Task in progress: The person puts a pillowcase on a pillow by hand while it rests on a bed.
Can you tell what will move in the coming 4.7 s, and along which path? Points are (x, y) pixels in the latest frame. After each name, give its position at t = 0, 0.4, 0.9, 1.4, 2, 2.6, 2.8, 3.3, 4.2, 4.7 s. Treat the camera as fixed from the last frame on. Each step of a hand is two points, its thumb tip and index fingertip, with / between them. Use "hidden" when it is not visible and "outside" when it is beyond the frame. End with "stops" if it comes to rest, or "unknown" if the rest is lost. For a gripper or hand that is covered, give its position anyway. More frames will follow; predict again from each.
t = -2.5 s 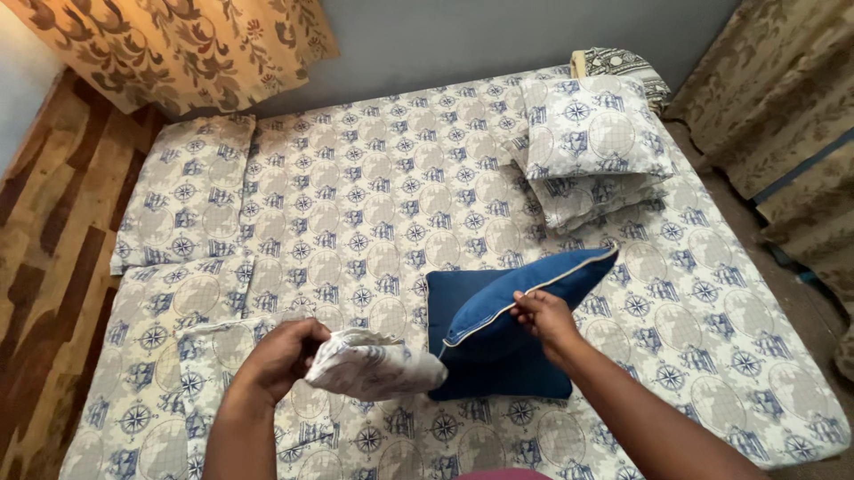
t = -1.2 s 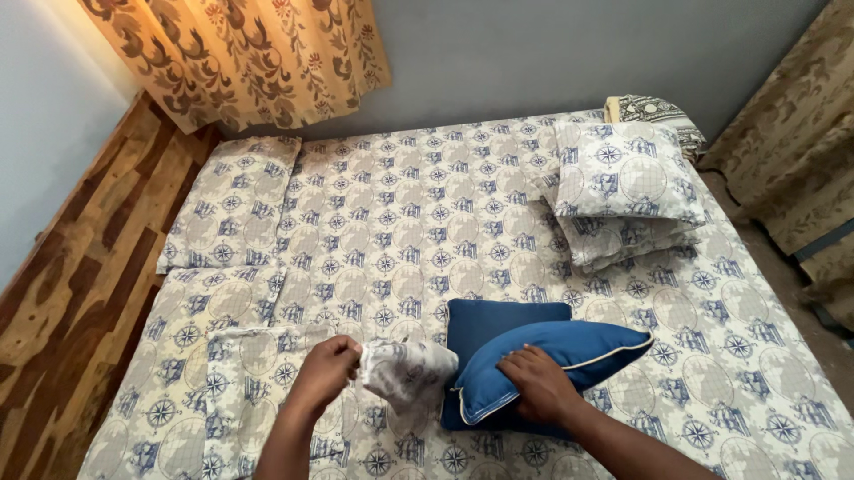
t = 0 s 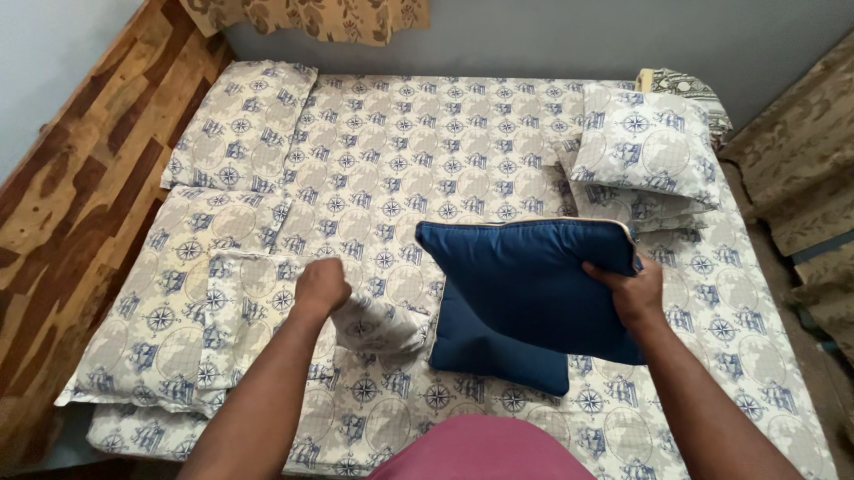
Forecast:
blue cushion with cream piping: (536, 285) (548, 279) (551, 250) (557, 230) (569, 208) (575, 186) (569, 196) (538, 251) (541, 204) (571, 180)
nautical print pillowcase: (374, 327) (377, 291) (394, 281) (369, 305) (395, 302) (371, 316) (398, 318) (389, 289) (336, 298) (378, 284)
left hand: (338, 281)/(340, 278) (362, 237)/(369, 235) (374, 232)/(363, 231) (369, 234)/(375, 233) (355, 254)/(371, 244) (378, 264)/(391, 228) (379, 242)/(383, 205) (363, 204)/(363, 182) (346, 240)/(357, 213) (341, 234)/(355, 196)
right hand: (587, 267)/(597, 253) (606, 264)/(616, 250) (638, 243)/(644, 218) (655, 232)/(651, 204) (675, 222)/(667, 194) (695, 216)/(683, 180) (681, 223)/(673, 182) (615, 247)/(648, 208) (655, 224)/(649, 194) (702, 213)/(691, 175)

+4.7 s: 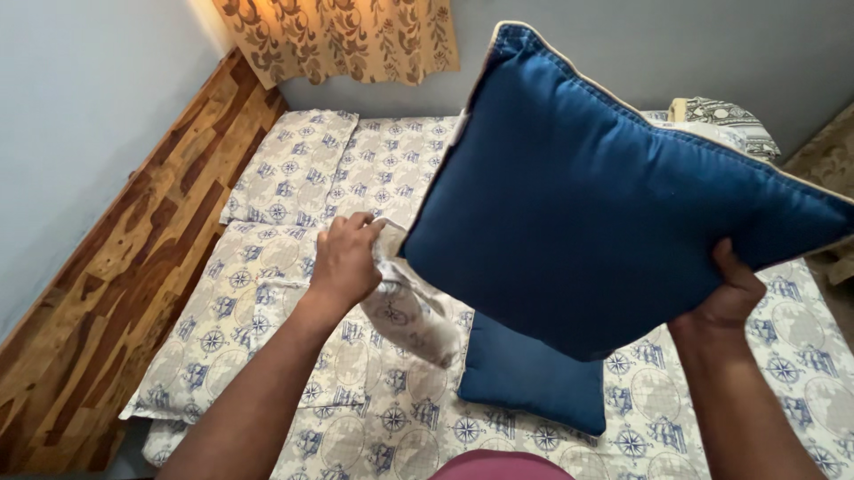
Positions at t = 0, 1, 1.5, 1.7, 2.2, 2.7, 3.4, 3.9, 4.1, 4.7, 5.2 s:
blue cushion with cream piping: (587, 207) (560, 284) (517, 331) (518, 330) (544, 334) (543, 336) (542, 344) (534, 341) (536, 349) (537, 353) (541, 324)
nautical print pillowcase: (404, 307) (424, 334) (421, 353) (426, 356) (432, 360) (432, 360) (433, 357) (442, 355) (443, 361) (450, 362) (467, 264)
left hand: (371, 259)/(385, 225) (405, 242)/(407, 234) (442, 296)/(447, 292) (446, 305)/(451, 294) (453, 318)/(447, 311) (431, 325)/(430, 316) (454, 316)/(452, 311) (451, 322)/(448, 316) (463, 325)/(452, 302) (465, 314)/(462, 301) (472, 312)/(440, 282)
right hand: (720, 236)/(709, 200) (647, 286)/(664, 247) (579, 321)/(587, 303) (540, 325)/(542, 291) (486, 326)/(465, 297) (485, 335)/(457, 319) (479, 337)/(471, 308) (466, 335)/(468, 319) (465, 328)/(473, 315) (475, 322)/(463, 303) (535, 270)/(529, 249)

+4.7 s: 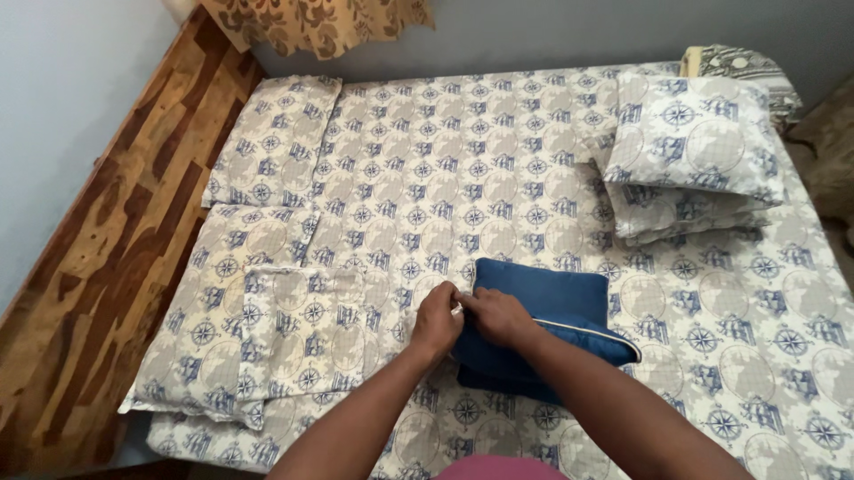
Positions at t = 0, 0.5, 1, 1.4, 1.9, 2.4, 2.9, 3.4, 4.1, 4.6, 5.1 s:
blue cushion with cream piping: (536, 349) (541, 320) (562, 321) (535, 333) (540, 325) (548, 321) (544, 299) (547, 293) (568, 277) (550, 287) (520, 309)
nautical print pillowcase: (444, 360) (460, 256) (480, 268) (475, 256) (522, 190) (534, 203) (472, 257) (405, 315) (436, 331) (468, 378) (492, 426)
left hand: (459, 311)/(455, 298) (467, 306)/(433, 274) (418, 258)/(421, 258) (498, 204)/(491, 162) (413, 228)/(425, 226) (433, 261)/(442, 252) (439, 239)/(439, 235) (436, 244)/(442, 248) (439, 260)/(432, 285) (444, 304)/(447, 328) (437, 353)/(441, 353)
right hand: (471, 316)/(458, 296) (534, 263)/(528, 240) (569, 269)/(559, 245) (563, 269)/(556, 244) (616, 230)/(604, 227) (625, 243)/(609, 239) (639, 293)/(616, 275) (648, 278)/(622, 271) (641, 253)/(628, 262) (606, 324)/(609, 340) (598, 339)/(596, 365)

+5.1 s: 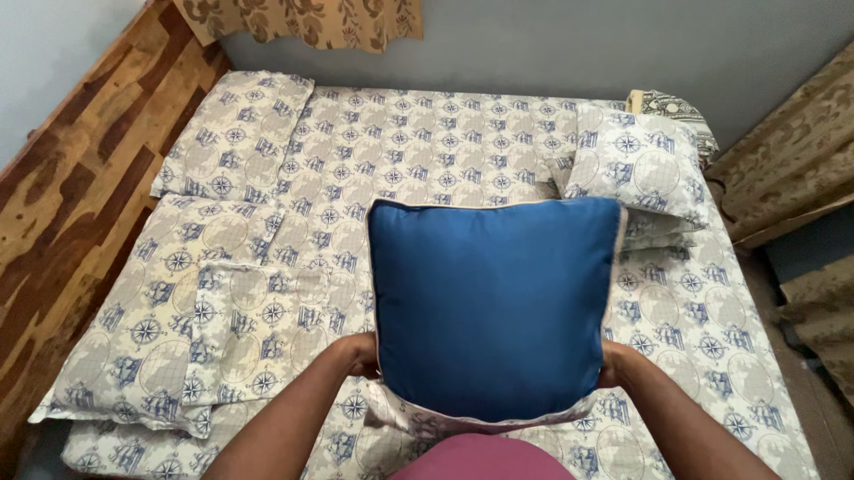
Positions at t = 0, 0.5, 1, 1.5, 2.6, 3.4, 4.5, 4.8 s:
blue cushion with cream piping: (488, 309) (491, 279) (483, 328) (482, 350) (496, 372) (496, 378) (501, 343) (504, 343)
nautical print pillowcase: (460, 423) (468, 385) (394, 441) hidden (481, 285) (483, 311) (495, 234) (495, 228)
left hand: (408, 351)/(410, 353) (402, 251)/(420, 253) (424, 286)/(453, 280) (390, 314)/(411, 304) (429, 291)/(424, 288) (423, 310)/(410, 301) (395, 282)/(402, 249) (407, 277)/(397, 255)
right hand: (558, 338)/(555, 363) (578, 266)/(557, 279) (584, 370)/(553, 337) (577, 301)/(558, 284) (534, 299)/(538, 303) (544, 328)/(557, 321) (584, 284)/(575, 260) (581, 287)/(581, 256)

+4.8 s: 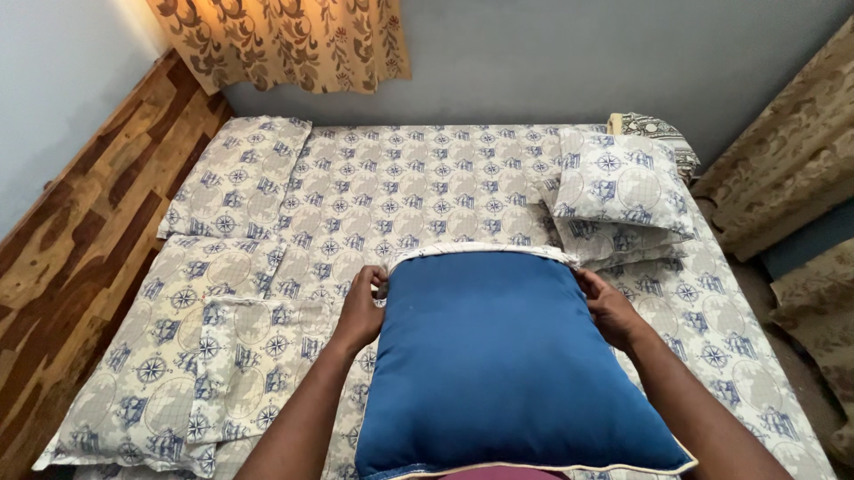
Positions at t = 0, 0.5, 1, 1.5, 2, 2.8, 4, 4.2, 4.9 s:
blue cushion with cream piping: (496, 360) (497, 354) (496, 353) (495, 361) (500, 375) (504, 381) (503, 378) (495, 373) (490, 369)
nautical print pillowcase: (480, 248) (487, 239) (486, 240) (485, 250) (483, 271) (489, 286) (496, 288) (486, 282) (481, 271)
left hand: (398, 300)/(387, 279) (406, 288)/(400, 287) (393, 291)/(395, 289) (400, 298)/(404, 291) (412, 313)/(404, 323) (404, 309)/(412, 304) (406, 322)/(420, 327) (390, 318)/(399, 315) (395, 314)/(406, 308)
right hand: (568, 300)/(566, 270) (563, 282)/(562, 280) (560, 284)/(583, 250) (563, 295)/(565, 275) (553, 305)/(568, 312) (580, 322)/(568, 311) (592, 318)/(586, 306) (578, 328)/(570, 315) (579, 321)/(571, 303)

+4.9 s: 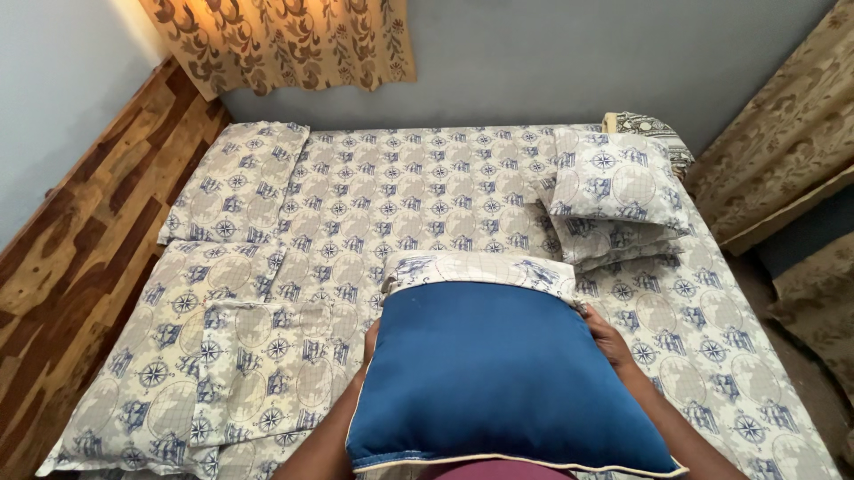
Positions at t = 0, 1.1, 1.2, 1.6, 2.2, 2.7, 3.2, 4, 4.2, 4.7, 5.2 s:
blue cushion with cream piping: (491, 367) (484, 355) (481, 356) (486, 355) (491, 362) (489, 357) (490, 358) (504, 260) (538, 268) (553, 310) (502, 312)
nautical print pillowcase: (480, 269) (478, 250) (477, 248) (481, 241) (488, 243) (488, 245) (489, 243) (454, 319) (510, 208) (524, 209) (478, 183)
left hand: (396, 313)/(406, 307) (378, 299)/(389, 295) (376, 296)/(387, 292) (379, 292)/(385, 287) (377, 290)/(385, 277) (379, 298)/(390, 286) (374, 314)/(390, 302) (380, 261)/(405, 265) (395, 263)/(409, 257) (466, 350)/(445, 307) (436, 271)/(441, 270)
right hand: (578, 318)/(570, 300) (583, 319)/(571, 311) (584, 319)/(571, 308) (583, 305)/(576, 302) (582, 305)/(578, 304) (579, 313)/(574, 312) (582, 319)/(576, 317) (575, 288)/(575, 283) (596, 281)/(591, 271) (599, 221)/(589, 224) (528, 199)/(516, 207)

